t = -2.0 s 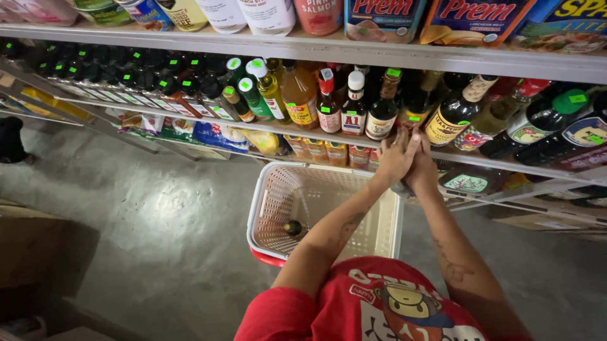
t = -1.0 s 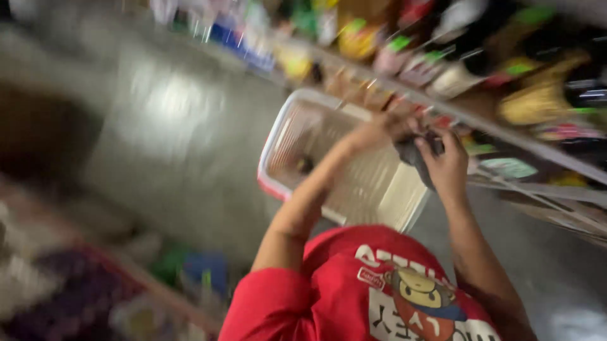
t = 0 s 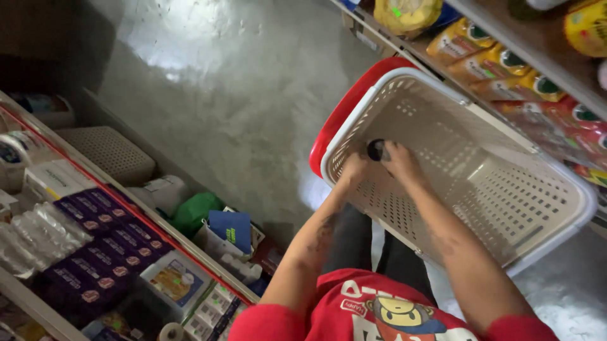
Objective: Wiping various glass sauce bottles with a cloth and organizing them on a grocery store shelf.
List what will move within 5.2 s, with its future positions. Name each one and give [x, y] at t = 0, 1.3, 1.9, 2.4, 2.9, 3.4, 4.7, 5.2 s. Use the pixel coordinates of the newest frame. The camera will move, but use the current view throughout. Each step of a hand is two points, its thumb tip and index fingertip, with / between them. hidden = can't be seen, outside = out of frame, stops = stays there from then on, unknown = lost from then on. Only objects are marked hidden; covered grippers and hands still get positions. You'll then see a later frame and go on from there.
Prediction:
gray cloth: [386, 154] outside outside [568, 240] outside [569, 245] outside outside
soy sauce bottle with red and gold label: [377, 150] outside outside outside outside outside outside outside
left hand: [368, 159]/[366, 160] outside outside outside outside outside outside outside
right hand: [384, 160]/[388, 146] outside outside outside outside outside outside outside

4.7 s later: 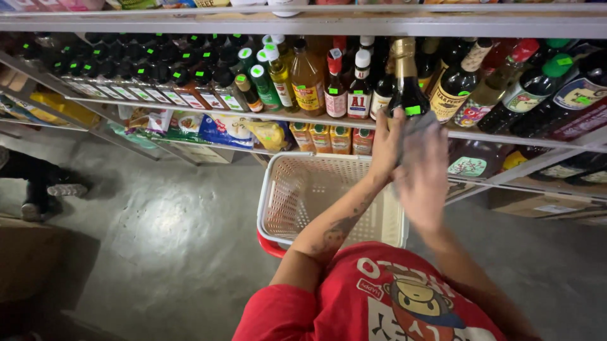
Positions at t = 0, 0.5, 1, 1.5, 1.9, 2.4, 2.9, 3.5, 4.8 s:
gray cloth: [415, 135] [438, 184] [393, 198] [427, 189] [418, 173] [416, 165] [414, 156] [413, 158] [414, 169]
soy sauce bottle with red and gold label: [408, 102] [423, 143] [402, 120] [436, 152] [430, 145] [423, 122] [430, 110] [429, 94] [424, 98]
left hand: [402, 109]/[396, 104] [420, 130]/[416, 117] [393, 121]/[387, 104] [432, 176]/[423, 130] [425, 156]/[425, 129] [414, 141]/[411, 105] [428, 131]/[411, 102] [417, 128]/[411, 101] [405, 156]/[407, 124]
right hand: [398, 166]/[411, 138] [465, 118]/[459, 113] [380, 184]/[411, 143] [422, 168]/[446, 153] [434, 134]/[438, 123] [415, 137]/[435, 117] [421, 135]/[440, 125] [414, 130]/[436, 126] [408, 152]/[427, 124]

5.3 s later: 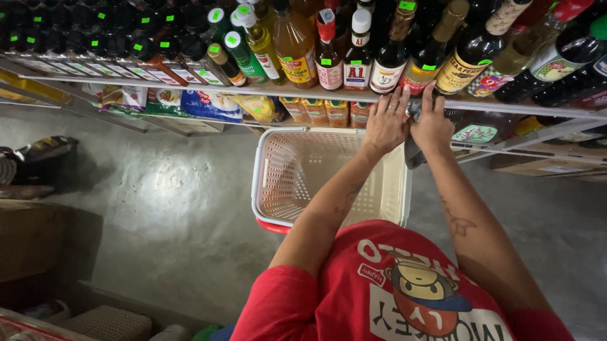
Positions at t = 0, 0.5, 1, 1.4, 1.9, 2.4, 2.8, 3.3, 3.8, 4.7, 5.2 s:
gray cloth: [414, 137] [412, 137] [410, 146] [433, 182] [430, 192] [472, 204] [516, 230] [506, 106] [466, 51] [406, 209] [392, 238]
soy sauce bottle with red and gold label: [428, 59] [425, 57] [427, 71] [433, 66] [440, 59] stops
white plastic basket: [332, 179] [332, 179] [332, 179] [366, 171] [359, 179] [394, 181] [445, 179] [430, 189] stops
red plastic stool: [272, 227] [272, 227] [272, 227] [272, 227] [272, 227] [325, 230] [357, 225] [333, 194] stops
Worcestershire sauce bottle with yellow label: [472, 55] [472, 55] [472, 55] [472, 55] [472, 55] [472, 55] [472, 55] [472, 55] [491, 10] [404, 187] [375, 217]
left hand: [407, 121]/[407, 87] [406, 121]/[405, 87] [406, 121]/[411, 93] [317, 153]/[314, 137] [278, 184]/[276, 162] [308, 193]/[307, 169] [351, 194]/[348, 174] [443, 134]/[442, 106] [426, 141]/[420, 116] [390, 175]/[388, 176] [383, 227]/[376, 222]
right hand: [410, 119]/[430, 84] [411, 119]/[428, 83] [412, 127]/[429, 91] [425, 172]/[448, 148] [428, 184]/[449, 165] [467, 198]/[494, 192] [524, 228]/[546, 228] [521, 89]/[537, 74] [479, 21]/[508, 4] [401, 192]/[406, 176] [379, 221]/[376, 212]

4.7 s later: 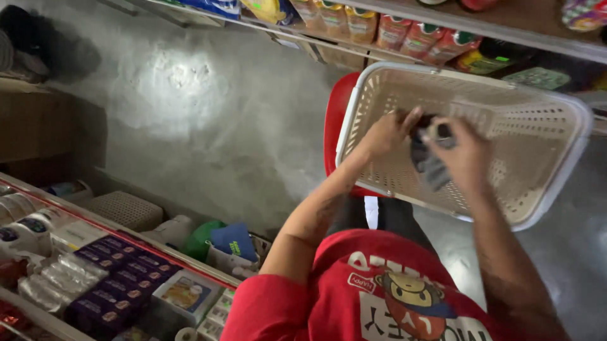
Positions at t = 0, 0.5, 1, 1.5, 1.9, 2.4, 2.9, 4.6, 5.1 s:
gray cloth: [429, 161] [400, 182] [401, 180] [433, 148] [481, 95] outside outside [565, 67] outside
Worcestershire sauce bottle with yellow label: [432, 133] [386, 155] [386, 152] [359, 135] [373, 138] hidden hidden hidden hidden
Worcestershire sauce bottle with yellow label: hidden hidden hidden hidden outside outside outside [498, 86] [515, 83]
left hand: [420, 117]/[415, 116] [393, 166]/[386, 159] [390, 168]/[388, 159] [359, 148]/[345, 130] [388, 136]/[375, 133] outside outside [529, 99]/[517, 91] [569, 106]/[542, 90]
right hand: [428, 140]/[439, 123] [390, 162]/[389, 152] [397, 165]/[391, 154] [417, 137]/[421, 123] [500, 57]/[506, 61] outside outside [552, 85]/[568, 71] [600, 80]/outside

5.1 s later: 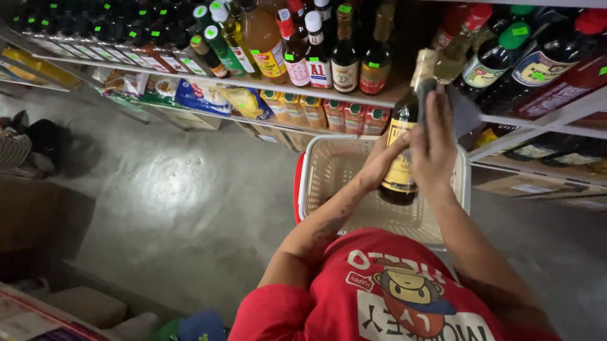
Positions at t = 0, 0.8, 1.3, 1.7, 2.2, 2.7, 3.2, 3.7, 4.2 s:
gray cloth: [446, 109] [429, 147] [418, 157] [397, 201] [437, 152] [435, 158] [458, 151] [412, 162] [446, 130]
Worcestershire sauce bottle with yellow label: [406, 137] [408, 150] [403, 148] [398, 119] [410, 152] [414, 131] [422, 149] [407, 113] [397, 101]
left hand: [414, 135]/[411, 135] [418, 142]/[415, 149] [412, 136]/[409, 144] [405, 118]/[399, 117] [396, 142]/[414, 156] [406, 127]/[410, 131] [416, 145]/[423, 151] [404, 112]/[410, 120] [405, 104]/[398, 106]
right hand: [419, 117]/[431, 89] [436, 129]/[445, 102] [433, 138]/[440, 104] [417, 151]/[421, 136] [449, 96]/[447, 99] [452, 119]/[442, 107] [482, 77]/[427, 71] [411, 152]/[433, 122] [413, 154]/[433, 129]

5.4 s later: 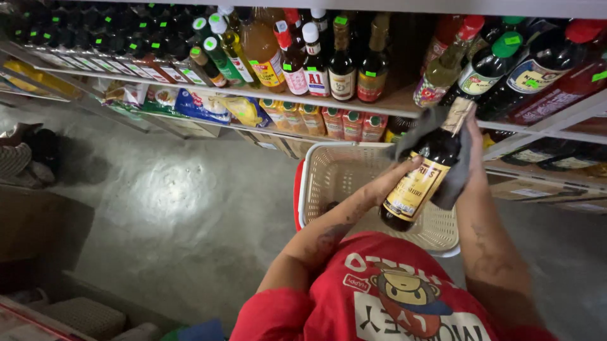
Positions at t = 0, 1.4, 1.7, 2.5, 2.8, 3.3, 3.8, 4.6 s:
gray cloth: [450, 166] [437, 111] [421, 115] [418, 120] [409, 159] [403, 162] [408, 156] [385, 179]
Worcestershire sauce bottle with yellow label: [423, 172] [412, 91] [408, 82] [407, 64] [412, 57] [408, 66] [412, 60] [407, 59]
left hand: [420, 161]/[424, 177] [404, 115]/[386, 89] [397, 112]/[390, 91] [400, 106]/[390, 91] [398, 83]/[398, 98] [402, 85]/[397, 89] [412, 74]/[406, 82] [377, 133]/[380, 129]
right hand: [467, 106]/[445, 102] [420, 84]/[436, 77] [403, 71]/[425, 64] [419, 84]/[428, 75] [398, 119]/[406, 93] [391, 124]/[398, 98] [394, 109]/[402, 94] [383, 144]/[388, 128]

